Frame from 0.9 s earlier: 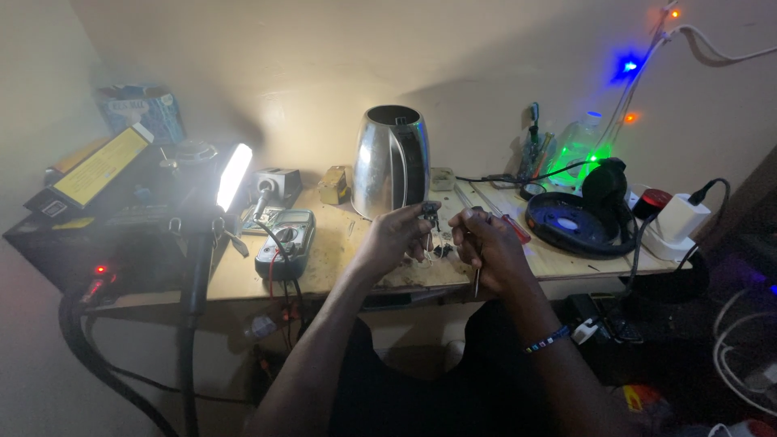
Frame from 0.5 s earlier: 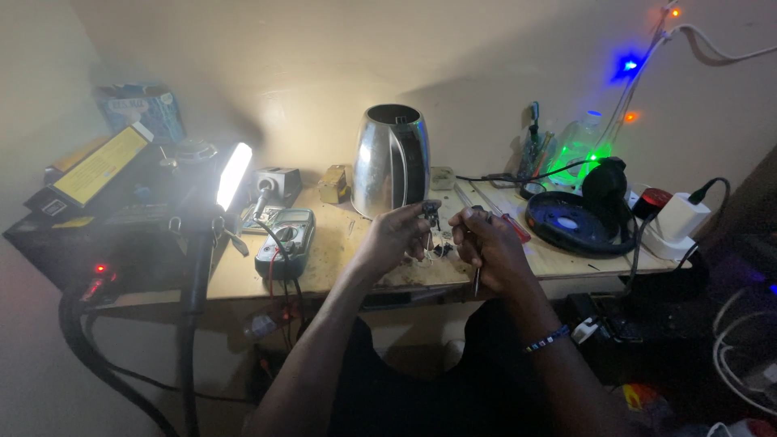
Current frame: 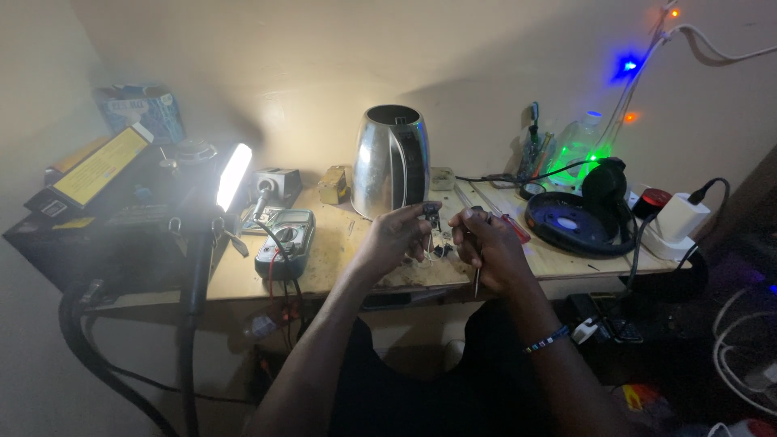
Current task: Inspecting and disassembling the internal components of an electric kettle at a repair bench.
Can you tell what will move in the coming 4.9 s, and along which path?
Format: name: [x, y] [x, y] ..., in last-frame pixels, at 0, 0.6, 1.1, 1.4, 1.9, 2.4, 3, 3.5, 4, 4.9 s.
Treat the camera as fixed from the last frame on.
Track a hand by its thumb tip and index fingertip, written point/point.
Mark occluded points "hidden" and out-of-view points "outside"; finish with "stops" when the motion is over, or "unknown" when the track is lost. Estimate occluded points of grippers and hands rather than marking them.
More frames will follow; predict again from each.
black kettle switch assembly with wires: [433, 218] [435, 220] [436, 221] [435, 220] [445, 219] [464, 219] [465, 219] [465, 220] [443, 242] [436, 222]
metal tweezers: [477, 277] [477, 276] [477, 277] [476, 277] [474, 270] [481, 263] stops
left hand: [428, 223]/[435, 203] [428, 225]/[433, 205] [431, 224]/[436, 208] [427, 224]/[432, 209] [441, 241]/[446, 222] [440, 256]/[447, 246] [439, 256]/[444, 248] [436, 257]/[443, 249] [436, 240]/[440, 232] [439, 244]/[416, 261]
right hand: [466, 211]/[451, 221] [465, 212]/[452, 222] [465, 212]/[453, 221] [464, 212]/[452, 222] [448, 222]/[449, 225] [470, 212]/[453, 215] [477, 214]/[454, 215] [478, 211]/[454, 219] [484, 204]/[455, 203] [485, 203]/[455, 208]

